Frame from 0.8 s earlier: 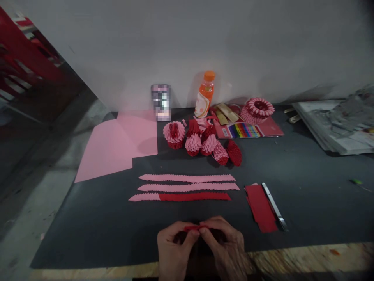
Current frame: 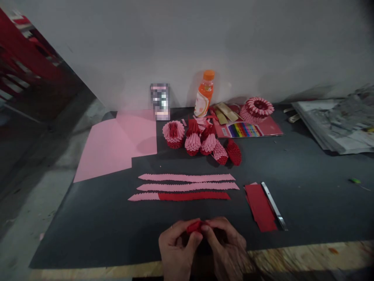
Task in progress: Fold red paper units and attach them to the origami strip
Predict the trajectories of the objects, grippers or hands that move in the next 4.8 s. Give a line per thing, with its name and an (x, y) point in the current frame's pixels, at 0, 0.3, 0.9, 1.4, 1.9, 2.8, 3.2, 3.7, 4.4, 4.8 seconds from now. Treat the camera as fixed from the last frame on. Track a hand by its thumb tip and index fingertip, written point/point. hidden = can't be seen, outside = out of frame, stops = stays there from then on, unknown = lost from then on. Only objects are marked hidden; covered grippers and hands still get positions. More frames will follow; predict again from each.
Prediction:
left hand: (203, 229)/(201, 225) (196, 220)/(201, 226) (195, 217)/(201, 232) (198, 220)/(202, 231) (197, 225)/(198, 235) (196, 232)/(196, 231) (197, 234)/(197, 232) (196, 229)/(196, 235) (194, 222)/(197, 233) (193, 231)/(198, 237)
right hand: (203, 224)/(205, 227) (202, 226)/(200, 229) (211, 264)/(197, 236) (203, 225)/(200, 228) (205, 227)/(201, 226) (204, 232)/(202, 230) (201, 232)/(201, 239) (202, 230)/(201, 233) (200, 232)/(198, 225) (211, 246)/(199, 240)

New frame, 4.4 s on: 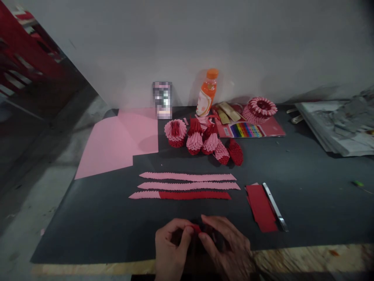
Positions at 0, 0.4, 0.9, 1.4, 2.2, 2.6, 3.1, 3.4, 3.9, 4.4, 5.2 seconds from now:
red folded paper unit: (196, 229) (196, 232) (197, 233) (198, 226) (199, 230) (198, 229) (204, 231) (205, 234) (209, 236) (217, 233) hidden
pink and red origami strip: (181, 196) (181, 196) (181, 196) (181, 196) (181, 196) (181, 196) (181, 196) (181, 196) (181, 196) (181, 196) (168, 211)
left hand: (194, 221)/(197, 231) (194, 230)/(198, 236) (190, 227)/(195, 236) (196, 225)/(200, 228) (195, 226)/(198, 230) (203, 242)/(197, 229) (204, 229)/(204, 226) (205, 241)/(208, 237) (201, 235)/(204, 228) (206, 233)/(220, 239) (201, 217)/(209, 213)
right hand: (200, 231)/(199, 224) (211, 245)/(200, 239) (204, 244)/(198, 232) (205, 228)/(197, 226) (208, 238)/(198, 236) (202, 241)/(197, 235) (210, 237)/(203, 238) (206, 232)/(204, 232) (207, 234)/(206, 237) (223, 231)/(222, 240) (238, 228)/(230, 224)

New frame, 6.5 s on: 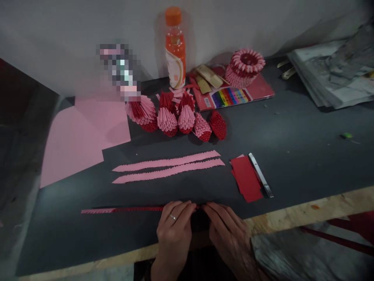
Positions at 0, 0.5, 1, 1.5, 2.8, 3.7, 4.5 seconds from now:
pink and red origami strip: (140, 209) (140, 209) (140, 209) (139, 209) (146, 211) (162, 183) (160, 182)
red paper rectangle: (247, 178) (247, 178) (247, 178) (247, 178) (247, 178) (246, 178) (191, 215)
left hand: (189, 207)/(196, 205) (188, 207)/(197, 205) (188, 207)/(197, 206) (188, 207)/(197, 206) (194, 212)/(201, 201) (187, 198)/(184, 179) (174, 228)/(185, 219)
right hand: (217, 213)/(202, 207) (216, 212)/(201, 206) (216, 212)/(201, 208) (211, 210)/(197, 207) (205, 209)/(203, 206) (235, 188)/(235, 180) (208, 229)/(212, 217)

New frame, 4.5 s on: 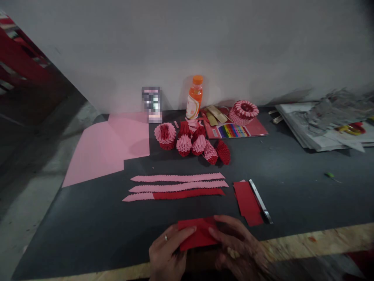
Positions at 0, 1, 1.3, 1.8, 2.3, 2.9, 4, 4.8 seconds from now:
red paper rectangle: (198, 233) (201, 227) (202, 227) (199, 225) (197, 228) (195, 233) (193, 229) (191, 228)
left hand: (187, 236)/(196, 231) (191, 225)/(194, 228) (192, 225)/(194, 229) (185, 225)/(187, 239) unknown
right hand: (216, 245)/(219, 232) (209, 225)/(215, 208) (209, 225)/(216, 207) (194, 235)/(211, 199) (225, 215)/(238, 199) (194, 230)/(198, 241) (189, 238)/(192, 248) (190, 239)/(192, 243)

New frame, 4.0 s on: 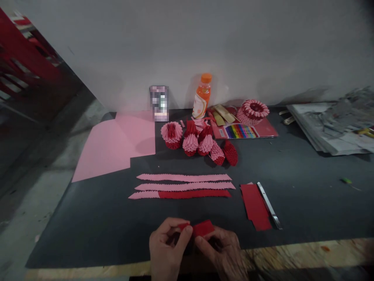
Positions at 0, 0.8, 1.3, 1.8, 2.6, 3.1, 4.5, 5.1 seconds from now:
red paper rectangle: (199, 229) (196, 228) (202, 232) (200, 225) (197, 242) (201, 251) (196, 229) (196, 230)
left hand: (191, 224)/(188, 229) (192, 225)/(190, 241) (201, 231)/(198, 250) (196, 227)/(199, 237) (188, 234)/(196, 241) (198, 244)/(198, 241) (196, 226)/(200, 227) (198, 223)/(202, 231)
right hand: (194, 238)/(197, 249) (195, 240)/(197, 244) (206, 237)/(204, 237) (200, 227)/(201, 222) (208, 236)/(200, 242) (215, 267)/(201, 246) (206, 236)/(199, 232) (208, 234)/(201, 233)

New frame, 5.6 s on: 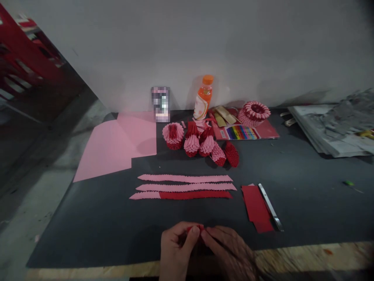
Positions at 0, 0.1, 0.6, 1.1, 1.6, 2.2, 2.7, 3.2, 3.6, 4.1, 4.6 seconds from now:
red paper rectangle: (199, 229) (199, 229) (201, 234) (199, 223) (197, 226) (198, 233) (200, 235) (196, 231) (202, 241) (198, 237) (201, 230)
left hand: (201, 224)/(205, 230) (201, 225)/(205, 232) (196, 223)/(200, 236) (205, 227)/(205, 232) (200, 229)/(202, 242) (202, 240)/(198, 244) (201, 235)/(202, 239) (192, 224)/(197, 233) (197, 232)/(206, 235) (199, 236)/(203, 238) (196, 229)/(200, 230)
right hand: (215, 245)/(199, 240) (217, 251)/(201, 238) (206, 233)/(203, 235) (209, 225)/(210, 233) (209, 231)/(205, 234) (223, 240)/(204, 237) (207, 232)/(205, 239) (198, 241)/(200, 241) (210, 242)/(199, 237) (219, 245)/(205, 261) (206, 234)/(200, 232)

